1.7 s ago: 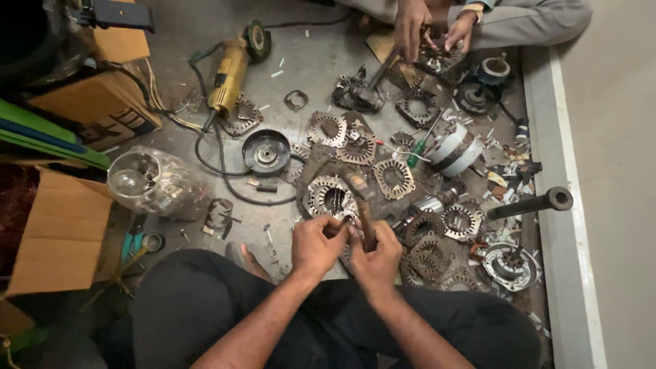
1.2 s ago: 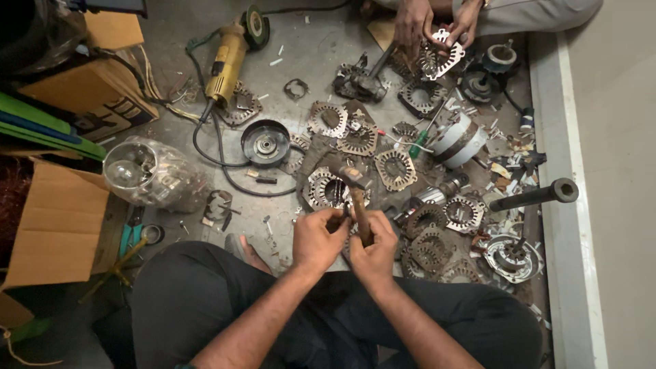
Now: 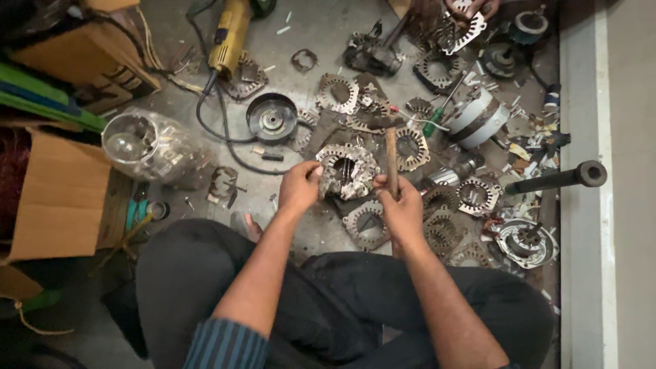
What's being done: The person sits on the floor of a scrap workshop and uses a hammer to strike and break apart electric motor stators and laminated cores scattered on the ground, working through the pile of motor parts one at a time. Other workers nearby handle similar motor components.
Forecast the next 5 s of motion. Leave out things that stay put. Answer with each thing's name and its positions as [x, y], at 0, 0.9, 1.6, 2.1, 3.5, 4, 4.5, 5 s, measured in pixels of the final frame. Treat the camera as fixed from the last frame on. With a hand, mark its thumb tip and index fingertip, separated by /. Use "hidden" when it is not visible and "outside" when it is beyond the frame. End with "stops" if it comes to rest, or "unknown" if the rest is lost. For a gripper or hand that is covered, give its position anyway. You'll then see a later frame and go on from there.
wooden-handled hammer: [392, 164] [367, 182] [380, 190] [354, 187] [350, 183] [347, 179] [357, 185] [349, 179]
left hand: [322, 168]/[320, 163] [316, 167]/[307, 169] [317, 171]/[309, 171] [316, 171]/[308, 173] [308, 173]/[302, 177] [306, 170]/[298, 172] [308, 177]/[303, 178] [309, 176]/[304, 175]
right hand: [379, 191]/[378, 180] [368, 199]/[371, 202] [370, 203]/[370, 204] [363, 201]/[370, 204] [354, 197]/[363, 199] [352, 194]/[360, 194] [363, 199]/[366, 185] [358, 201]/[358, 176]

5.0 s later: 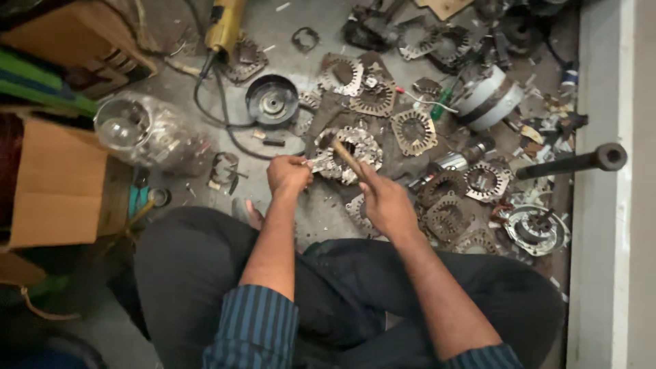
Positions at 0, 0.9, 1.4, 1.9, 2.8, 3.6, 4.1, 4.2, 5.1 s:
wooden-handled hammer: [352, 163] [383, 131] [365, 149] [390, 153] [342, 156] [337, 169] [355, 157] [369, 164] [368, 142]
small metal chisel: [317, 162] [297, 155] [350, 171] [360, 164] [311, 156] [306, 159] [312, 157] stops
left hand: [312, 161]/[306, 160] [304, 157]/[299, 146] [352, 175]/[343, 127] [348, 174]/[344, 166] [304, 150]/[299, 147] [279, 133]/[293, 137] [292, 128]/[303, 142] [295, 127]/[304, 137] [289, 136]/[301, 142]
right hand: [361, 187]/[362, 160] [380, 159]/[388, 139] [348, 186]/[359, 153] [360, 179]/[376, 156] [353, 185]/[352, 155] [353, 196]/[346, 165] [362, 183]/[365, 153] [371, 187]/[379, 159] [370, 174]/[378, 142]

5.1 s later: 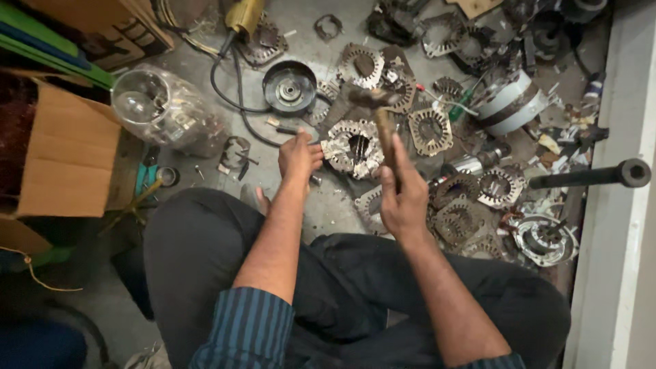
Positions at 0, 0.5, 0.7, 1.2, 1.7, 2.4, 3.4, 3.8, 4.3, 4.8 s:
wooden-handled hammer: [386, 138] [363, 161] [373, 147] [368, 147] [357, 157] [354, 161] [368, 167] [357, 169] [360, 162] [399, 129]
small metal chisel: [328, 149] [326, 151] [331, 148] [326, 148] [325, 147] [321, 148] [330, 153] [329, 151] [323, 152] [312, 132]
left hand: [303, 126]/[314, 133] [307, 123]/[318, 131] [319, 137]/[317, 138] [320, 143]/[316, 142] [315, 129]/[318, 137] [304, 122]/[312, 139] [324, 150]/[319, 146] [324, 150]/[317, 146] [324, 150]/[314, 145] [327, 127]/[324, 116]
right hand: [385, 171]/[397, 140] [372, 187]/[372, 155] [376, 175]/[382, 145] [375, 172]/[380, 146] [369, 182]/[372, 164] [368, 188]/[369, 165] [377, 183]/[377, 166] [368, 185]/[371, 166] [370, 180]/[372, 167] [394, 163]/[407, 136]

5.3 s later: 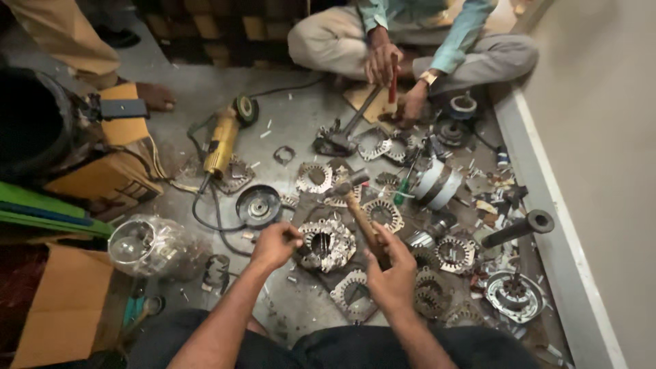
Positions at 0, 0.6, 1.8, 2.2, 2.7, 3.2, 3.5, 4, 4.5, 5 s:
wooden-handled hammer: [364, 223] [370, 229] [336, 236] [342, 232] [336, 236] [329, 249] [328, 250] [330, 252] [332, 242] [325, 253]
small metal chisel: [295, 238] [293, 235] [310, 240] [310, 241] [309, 241] [305, 239] stops
right hand: [368, 254]/[375, 225] [365, 260]/[364, 242] [341, 266]/[342, 235] [346, 269]/[348, 236] [343, 273]/[345, 240] [342, 276]/[342, 242] [343, 275]/[341, 242] [342, 278]/[339, 246] stops

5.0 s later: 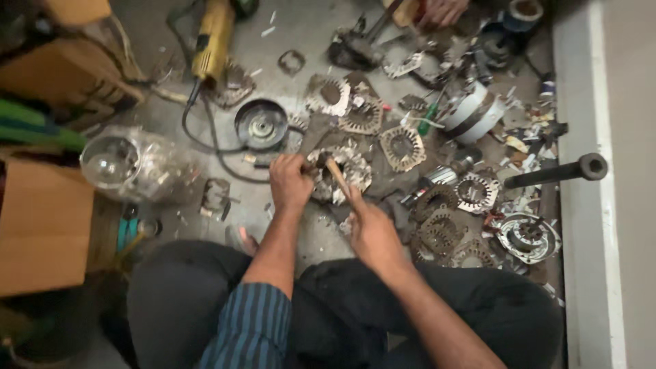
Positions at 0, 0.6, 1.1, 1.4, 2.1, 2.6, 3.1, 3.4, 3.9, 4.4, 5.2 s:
wooden-handled hammer: [340, 181] [359, 169] [343, 179] [347, 175] [355, 173] [360, 162] [354, 174] [348, 179] [339, 184] [340, 186] [338, 181]
small metal chisel: [311, 168] [311, 169] [308, 172] [307, 173] [282, 155] [286, 164] [291, 167] [304, 167] [301, 167] [304, 173] [309, 174]
left hand: [309, 169]/[305, 169] [307, 170]/[304, 170] [303, 174]/[305, 170] [302, 175]/[304, 170] [293, 155]/[285, 150] [291, 169]/[287, 160] [301, 164]/[295, 156] [309, 170]/[304, 159] [301, 171]/[298, 165] [308, 174]/[302, 172] [321, 174]/[308, 170]
right hand: [354, 211]/[357, 176] [361, 209]/[368, 175] [357, 214]/[362, 178] [354, 217]/[357, 184] [360, 201]/[365, 167] [360, 191]/[368, 159] [355, 201]/[361, 169] [352, 205]/[357, 177] [349, 210]/[351, 182] [350, 213]/[352, 185] [354, 210]/[353, 181]

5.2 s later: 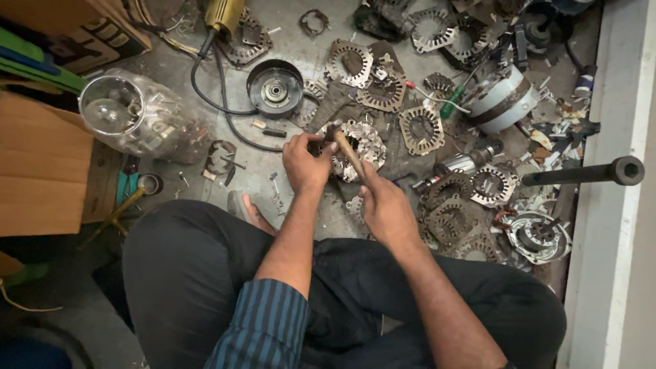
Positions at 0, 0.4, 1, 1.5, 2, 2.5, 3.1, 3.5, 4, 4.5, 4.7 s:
wooden-handled hammer: [351, 157] [353, 151] [349, 157] [356, 144] [350, 156] [354, 158] [367, 144] [353, 158] [360, 157] [375, 138] [368, 158]
left hand: [332, 149]/[319, 143] [321, 144]/[316, 140] [333, 149]/[316, 142] [329, 149]/[302, 130] [331, 149]/[305, 126] [331, 149]/[304, 124] [332, 149]/[306, 123] stops
right hand: [364, 189]/[366, 159] [364, 188]/[366, 156] [360, 191]/[364, 160] [363, 186]/[368, 152] [370, 184]/[373, 152] [368, 190]/[370, 158] [370, 180]/[376, 148] [370, 182]/[372, 151] [373, 183]/[374, 154] [377, 179]/[384, 149] [375, 181]/[381, 155]

